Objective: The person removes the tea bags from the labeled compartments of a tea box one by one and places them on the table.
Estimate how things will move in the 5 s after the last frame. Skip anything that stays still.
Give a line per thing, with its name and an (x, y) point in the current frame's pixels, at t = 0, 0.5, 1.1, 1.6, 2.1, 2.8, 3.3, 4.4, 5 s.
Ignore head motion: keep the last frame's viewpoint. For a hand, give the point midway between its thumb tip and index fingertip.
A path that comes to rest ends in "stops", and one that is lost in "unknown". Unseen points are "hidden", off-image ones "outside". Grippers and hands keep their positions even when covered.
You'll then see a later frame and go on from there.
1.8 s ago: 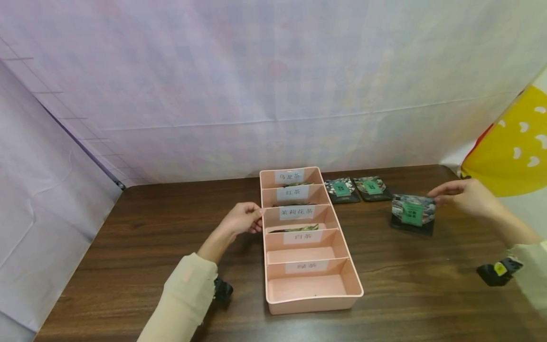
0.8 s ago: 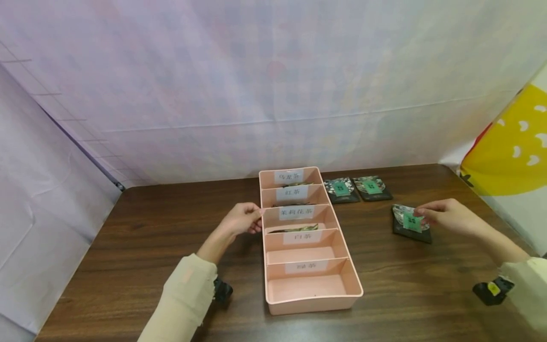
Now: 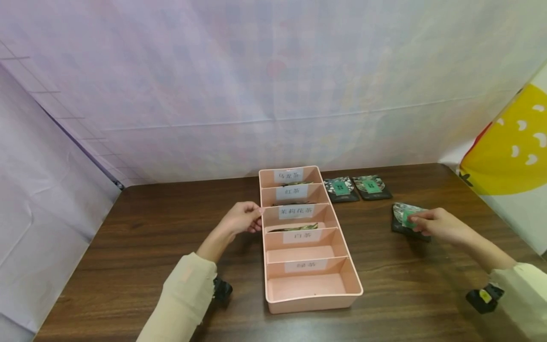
black tea bag with green label: (409, 220) (413, 212) (410, 201) (406, 193) (402, 186) (398, 183) (398, 183) hidden (402, 183)
right hand: (415, 217) (418, 211) (416, 200) (414, 193) (410, 186) (405, 182) (407, 181) (370, 182) (348, 196)

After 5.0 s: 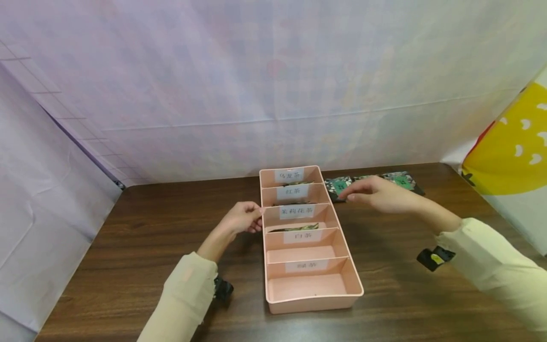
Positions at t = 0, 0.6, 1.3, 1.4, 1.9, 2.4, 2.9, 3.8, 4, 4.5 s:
black tea bag with orange label: (291, 229) (291, 229) (291, 229) (291, 229) (290, 228) (291, 227) (290, 227) (302, 215) (307, 211) hidden
right hand: (349, 196) (329, 209) (318, 224) (318, 225) (315, 227) (315, 223) (313, 224) (324, 200) (329, 194) unknown

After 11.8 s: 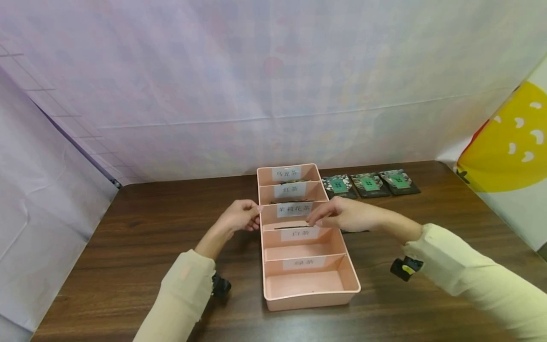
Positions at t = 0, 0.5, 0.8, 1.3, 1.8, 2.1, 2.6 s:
tea bag with light green floral print: (293, 227) (296, 225) (300, 224) (305, 222) (311, 210) (314, 203) hidden
right hand: (319, 221) (321, 224) (324, 222) (330, 212) (338, 197) (344, 190) unknown

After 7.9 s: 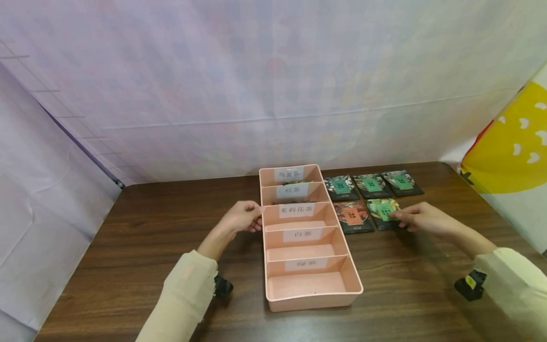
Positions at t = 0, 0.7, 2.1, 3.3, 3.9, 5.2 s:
right hand: (397, 213) (397, 204) (354, 185) (320, 182) (313, 194) (316, 199)

